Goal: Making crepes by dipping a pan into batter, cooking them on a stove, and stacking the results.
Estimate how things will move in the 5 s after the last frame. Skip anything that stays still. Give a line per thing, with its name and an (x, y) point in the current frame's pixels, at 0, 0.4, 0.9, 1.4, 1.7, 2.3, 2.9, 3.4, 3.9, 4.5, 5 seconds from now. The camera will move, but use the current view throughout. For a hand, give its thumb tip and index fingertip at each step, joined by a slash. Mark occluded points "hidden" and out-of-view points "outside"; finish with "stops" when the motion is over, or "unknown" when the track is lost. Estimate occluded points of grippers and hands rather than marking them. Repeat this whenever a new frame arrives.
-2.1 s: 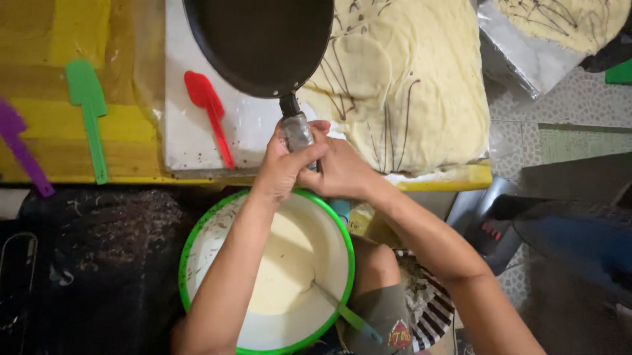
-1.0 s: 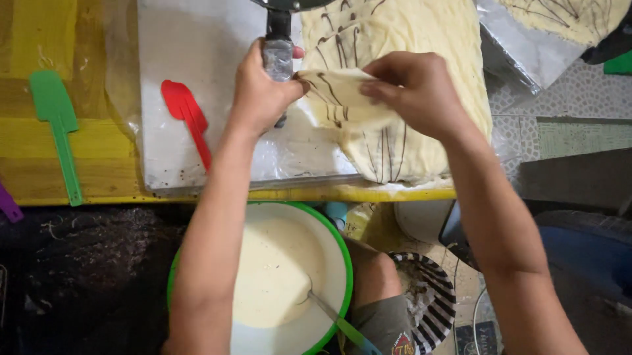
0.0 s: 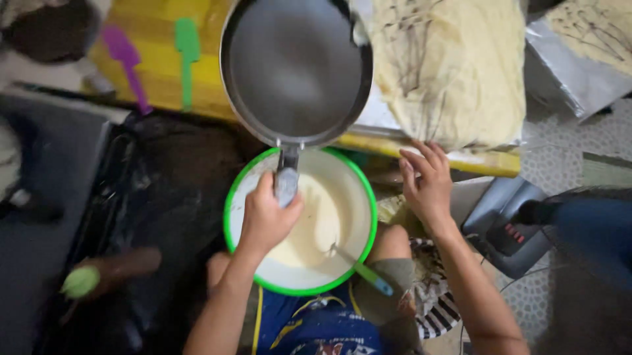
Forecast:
frying pan with foil-wrapped handle: (295, 67) outside (221, 214) (414, 329) (442, 326) (420, 289) (248, 262) (236, 266) (263, 247) (234, 254) outside
red spatula: (281, 66) (281, 66) (327, 121) (481, 320) (436, 322) (434, 327) (337, 131) (291, 89) stops
chocolate squeeze bottle with green cap: (109, 273) (109, 273) (109, 273) (109, 273) (109, 273) (109, 273) (109, 273) (109, 273) (109, 273) (109, 273) (114, 240)
chocolate-striped crepe: (420, 59) (420, 59) (420, 59) (420, 59) (420, 59) (420, 59) (420, 59) (410, 79) (412, 74) (378, 100) (378, 100)
left hand: (297, 195)/(281, 186) outside (243, 321)/(232, 322) outside outside outside/(365, 350) outside outside (270, 347)/(260, 342) outside outside
right hand: (403, 163)/(402, 152) (308, 175)/(290, 147) (348, 156)/(344, 145) (483, 347)/(488, 336) outside/(442, 346) outside/(439, 342) (353, 162)/(350, 143) (438, 100)/(444, 103) (447, 82)/(462, 91) (401, 125)/(409, 113) (92, 275)/(114, 236)

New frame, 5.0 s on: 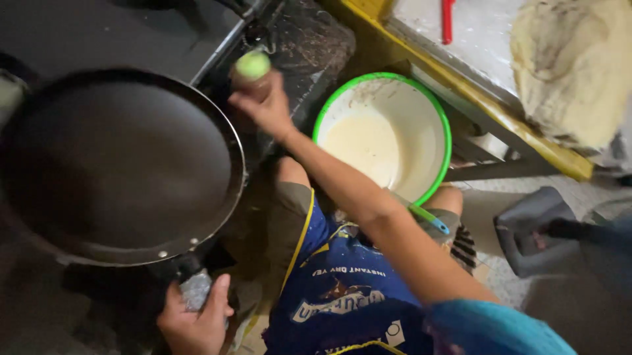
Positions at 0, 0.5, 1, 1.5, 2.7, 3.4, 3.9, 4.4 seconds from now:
frying pan with foil-wrapped handle: (118, 168) (397, 183) (410, 174) (250, 116) (366, 143) (352, 125) (372, 116) (404, 157)
chocolate squeeze bottle with green cap: (255, 79) (444, 180) (450, 224) (389, 110) (244, 98) stops
ladle with green handle: (420, 212) (420, 212) (420, 212) (420, 212) (433, 189) (416, 141) (419, 162) (429, 157)
left hand: (222, 276)/(207, 284) (365, 248)/(350, 238) (375, 241)/(356, 234) (286, 218)/(271, 221) (324, 191)/(307, 186) (332, 169)/(323, 179) (363, 190)/(355, 194) (372, 211)/(358, 212)
right hand: (233, 98)/(257, 74) (425, 203)/(441, 170) (441, 244)/(454, 213) (373, 124)/(401, 74) (476, 217)/(480, 207) (462, 191)/(465, 169) (469, 215)/(469, 195) (459, 213)/(466, 193)

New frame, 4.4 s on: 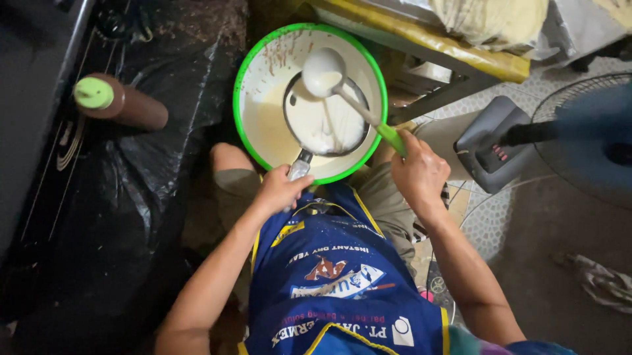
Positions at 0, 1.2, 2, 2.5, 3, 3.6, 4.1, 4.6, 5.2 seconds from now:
frying pan with foil-wrapped handle: (326, 113) (289, 103) (298, 97) (296, 106) outside outside stops
frying pan with foil-wrapped handle: hidden hidden outside outside outside (298, 16) outside outside outside
ladle with green handle: (357, 105) (361, 141) (345, 164) (362, 170) stops
chocolate-striped crepe: hidden hidden outside outside outside (296, 18) hidden hidden hidden
left hand: (312, 179)/(300, 184) (272, 176)/(252, 175) (268, 176)/(256, 172) (239, 206)/(239, 192) (21, 277)/(31, 279) outside unknown
right hand: (399, 155)/(400, 133) (392, 173)/(394, 160) (357, 185)/(363, 166) outside outside (385, 123)/(356, 124) (488, 35)/outside (523, 6)/outside (495, 50)/(512, 12)

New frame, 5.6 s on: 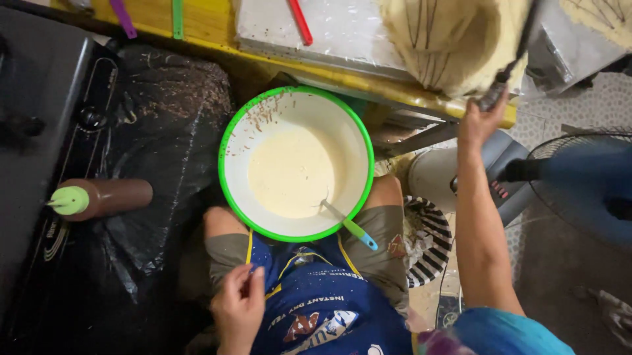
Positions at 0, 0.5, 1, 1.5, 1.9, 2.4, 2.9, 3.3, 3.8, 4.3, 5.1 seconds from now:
frying pan with foil-wrapped handle: (528, 30) (146, 159) (27, 324) (275, 217) (293, 213) (228, 213) outside (173, 177) (260, 171) (256, 184) (259, 165)
chocolate squeeze bottle with green cap: (102, 198) (91, 186) (78, 172) (309, 218) (334, 204) (291, 207) (103, 194) (96, 205) stops
ladle with green handle: (346, 222) (346, 222) (346, 222) (346, 222) (346, 222) (346, 222) (346, 222) (346, 222) (346, 222) (338, 195) (300, 192)
left hand: (260, 273)/(249, 267) (269, 268)/(253, 255) outside (277, 293)/(269, 302) (293, 290)/(283, 298) (243, 300)/(239, 311) outside (219, 282)/(209, 300) (262, 270)/(250, 279) (238, 261)/(221, 273) (248, 225)/(250, 239)
right hand: (471, 101)/(507, 81) (282, 222)/(266, 237) (89, 201)/(92, 174) (310, 241)/(305, 203) (330, 246)/(346, 218) (283, 229)/(297, 187) (106, 224)/(105, 171) (182, 276)/(181, 264) (417, 244)/(422, 235) (375, 202)/(377, 200) (367, 227)/(359, 203)

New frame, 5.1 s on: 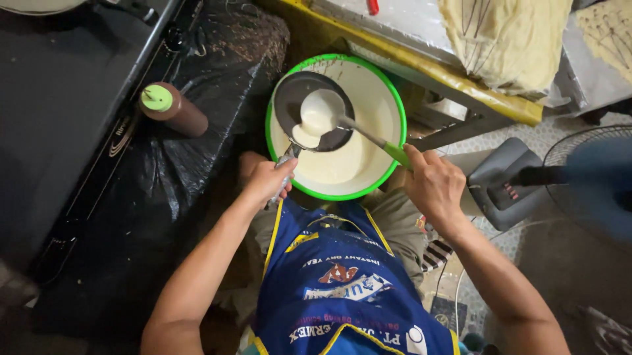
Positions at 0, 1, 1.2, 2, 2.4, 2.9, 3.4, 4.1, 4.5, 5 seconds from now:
frying pan with foil-wrapped handle: (312, 111) (349, 130) (353, 132) (336, 112) (346, 119) (345, 123) (341, 136) (275, 66) outside outside
green frying pan with black handle: (44, 5) (44, 5) (44, 5) (44, 5) (44, 5) (44, 5) outside outside outside (408, 28)
ladle with green handle: (357, 128) (368, 125) (372, 121) (386, 160) (383, 111) (386, 158) (363, 181) (378, 190) stops
chocolate-striped crepe: (41, 4) (41, 4) (41, 4) (41, 4) (41, 4) (41, 4) outside outside outside (405, 31)
left hand: (295, 161)/(291, 178) (325, 173)/(318, 191) (323, 186)/(315, 199) (296, 176)/(276, 181) (314, 181)/(304, 193) (290, 180)/(275, 181) (280, 187)/(279, 184) (288, 145)/(291, 166) outside/(171, 16) outside/(141, 10)
right hand: (410, 170)/(407, 147) (408, 173)/(410, 154) (409, 172)/(414, 154) (414, 195)/(416, 179) (418, 171)/(419, 145) (411, 192)/(418, 183) (385, 203)/(381, 192) outside/(114, 15) outside (446, 108)/(420, 102)

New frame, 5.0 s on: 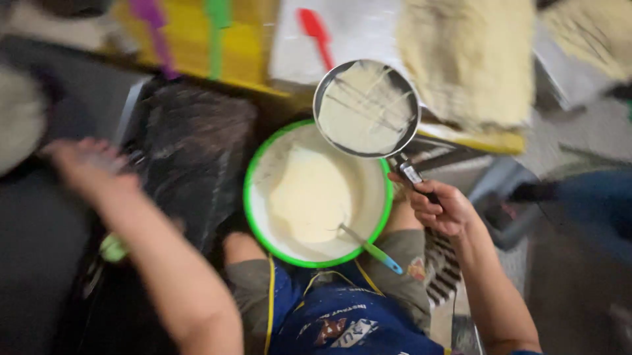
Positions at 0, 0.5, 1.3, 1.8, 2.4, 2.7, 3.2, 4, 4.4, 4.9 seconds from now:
frying pan with foil-wrapped handle: (18, 118) (25, 131) (35, 151) (35, 151) hidden hidden hidden hidden hidden hidden
green frying pan with black handle: (366, 108) (468, 49) (159, 169) outside (312, 241) (319, 238) (294, 239) outside (273, 227) (293, 207)
chocolate squeeze bottle with green cap: (117, 247) (117, 247) (118, 235) (119, 228) (349, 259) (378, 267) (326, 228) (192, 238) (130, 242) (130, 242)
ladle with green handle: (367, 247) (367, 247) (367, 247) (367, 247) (367, 247) (367, 247) (367, 247) (367, 247) (367, 234) (376, 234)
chocolate-striped crepe: (364, 108) (393, 100) (435, 88) stops
left hand: (50, 146)/(88, 142) (187, 201)/(228, 187) (281, 265)/(280, 252) outside (311, 300)/(315, 315) (314, 299)/(319, 313) (298, 303)/(302, 318) outside (267, 303)/(271, 320) (266, 265)/(253, 271)
right hand: (421, 186)/(394, 177) (482, 133)/(497, 107) (271, 261)/(280, 270) (130, 251)/(133, 203) (356, 279)/(353, 243) (381, 279)/(383, 247) (330, 262)/(333, 223) (172, 255)/(170, 207) (391, 234)/(390, 227) (421, 250)/(424, 232)

